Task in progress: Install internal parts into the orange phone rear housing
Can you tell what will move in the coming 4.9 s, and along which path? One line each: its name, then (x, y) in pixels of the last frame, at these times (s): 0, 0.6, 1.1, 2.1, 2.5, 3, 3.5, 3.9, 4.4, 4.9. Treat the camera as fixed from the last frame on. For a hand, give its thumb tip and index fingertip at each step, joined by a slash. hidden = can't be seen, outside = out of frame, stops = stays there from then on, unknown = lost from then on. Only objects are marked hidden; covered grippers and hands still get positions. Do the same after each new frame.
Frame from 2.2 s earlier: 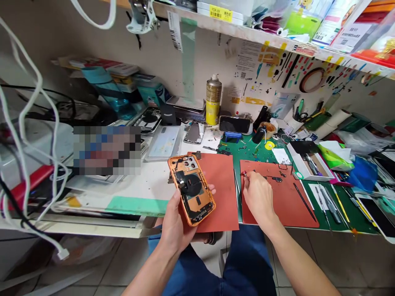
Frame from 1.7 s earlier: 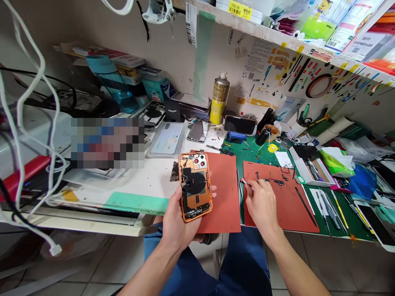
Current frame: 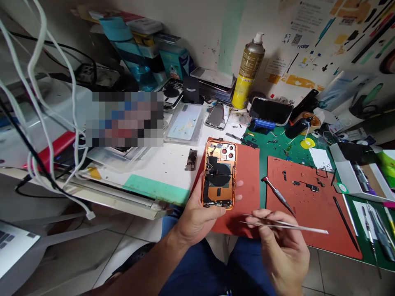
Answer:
orange phone rear housing: (219, 174) (221, 175) (221, 175) (221, 176) (222, 176) (222, 176) (222, 177) (222, 178) (223, 181) (225, 183)
long metal tweezers: (287, 225) (276, 236) (268, 244) (267, 249) (264, 250) (263, 259) (258, 261) (293, 249) (255, 220) (252, 219)
left hand: (230, 207)/(220, 169) (231, 207)/(222, 169) (229, 208)/(222, 171) (227, 210)/(222, 173) (229, 210)/(222, 172) (233, 209)/(224, 172) (232, 210)/(222, 173) (233, 211)/(223, 175) (228, 212)/(225, 183) (231, 213)/(230, 186)

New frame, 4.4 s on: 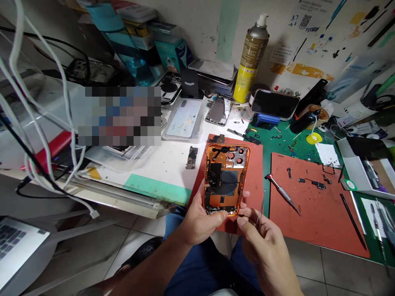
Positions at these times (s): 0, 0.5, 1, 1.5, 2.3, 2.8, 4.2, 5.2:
orange phone rear housing: (225, 180) (227, 182) (227, 182) (225, 180) (209, 172) (217, 179) (247, 201) (240, 206)
long metal tweezers: (259, 220) (256, 219) (257, 219) (255, 221) (324, 226) (373, 217) hidden hidden
left hand: (231, 212)/(227, 182) (234, 213)/(233, 185) (232, 215)/(231, 187) (213, 195)/(230, 179) (199, 171)/(215, 162) (207, 178)/(221, 163) unknown
right hand: (240, 214)/(235, 214) (233, 209)/(234, 230) (233, 211)/(234, 229) (231, 211)/(236, 226) (327, 237)/(307, 231) (382, 226)/(370, 221) (280, 204)/(282, 227) (244, 160)/(241, 168)

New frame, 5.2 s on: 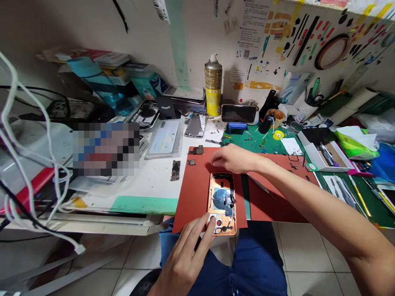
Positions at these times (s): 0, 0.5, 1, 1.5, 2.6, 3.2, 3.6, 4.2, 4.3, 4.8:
orange phone rear housing: (222, 204) (228, 205) (231, 204) (233, 215) (234, 218) (235, 218) (235, 218) (233, 219) stops
silver screwdriver with red cap: (260, 185) (255, 178) (266, 233) (266, 236) (260, 181) (243, 201) (241, 201) (232, 195) (231, 195) (233, 202)
left hand: (206, 238)/(216, 221) (211, 247)/(224, 232) (227, 236)/(232, 225) (221, 212)/(224, 183) (214, 204)/(228, 188) (218, 203)/(228, 190) (218, 202)/(225, 188) stops
right hand: (221, 163)/(219, 170) (260, 184)/(266, 193) (256, 218)/(260, 236) (254, 228)/(261, 252) (253, 184)/(267, 171) (244, 206)/(234, 205) (246, 210)/(235, 208) (238, 219)/(234, 211) (235, 222)/(233, 212) (233, 221)/(229, 212)

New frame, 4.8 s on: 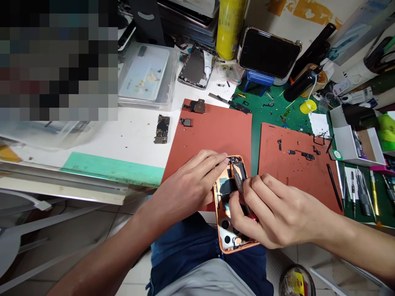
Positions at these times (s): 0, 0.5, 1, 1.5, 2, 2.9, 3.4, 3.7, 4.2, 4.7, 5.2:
silver screwdriver with red cap: (241, 186) (240, 182) (237, 181) (239, 184) (240, 184) (239, 181) (237, 176) (237, 175) (238, 182) stops
right hand: (236, 209)/(233, 197) (237, 206)/(234, 200) (236, 217)/(232, 201) (236, 212)/(232, 200) (237, 209)/(234, 198) (235, 213)/(231, 197) (238, 212)/(233, 200) (238, 216)/(231, 202) (235, 215)/(231, 200) (234, 217)/(230, 200) (235, 219)/(230, 200)

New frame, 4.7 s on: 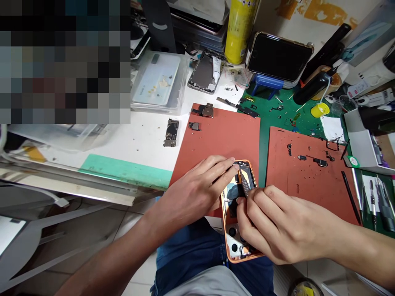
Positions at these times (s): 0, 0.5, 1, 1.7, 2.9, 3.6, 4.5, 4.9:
right hand: (242, 225)/(237, 206) (243, 227)/(238, 206) (243, 226)/(235, 206) (242, 218)/(238, 205) (246, 221)/(237, 203) (246, 226)/(238, 207) (248, 225)/(236, 205) (250, 222)/(243, 206)

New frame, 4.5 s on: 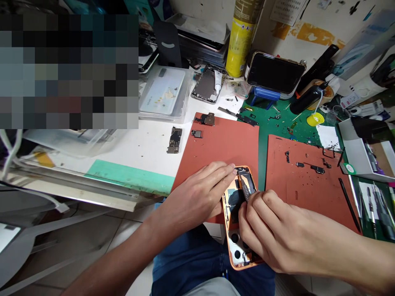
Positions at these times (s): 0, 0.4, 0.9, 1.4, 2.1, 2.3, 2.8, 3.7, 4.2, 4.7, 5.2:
orange phone rear housing: (239, 217) (241, 217) (240, 217) (242, 217) (241, 217) (241, 217) (243, 216) (250, 216) (248, 216) (246, 217) (244, 217)
silver screwdriver with red cap: (246, 191) (248, 193) (246, 190) (248, 192) (247, 191) (247, 191) (247, 189) (285, 184) (265, 189) (251, 194) (243, 191)
left hand: (227, 191)/(238, 173) (229, 191)/(239, 173) (227, 190)/(240, 174) (230, 194)/(239, 174) (229, 191)/(240, 173) (228, 191)/(239, 174) (229, 191)/(238, 173) (229, 189)/(238, 173) (226, 189)/(237, 174) (221, 188)/(233, 180) (224, 190)/(234, 177)
right hand: (248, 231)/(236, 211) (250, 229)/(244, 213) (250, 229)/(241, 212) (251, 225)/(244, 210) (251, 227)/(243, 212) (251, 227)/(241, 210) (249, 227)/(243, 212) (308, 215)/(282, 202) unknown

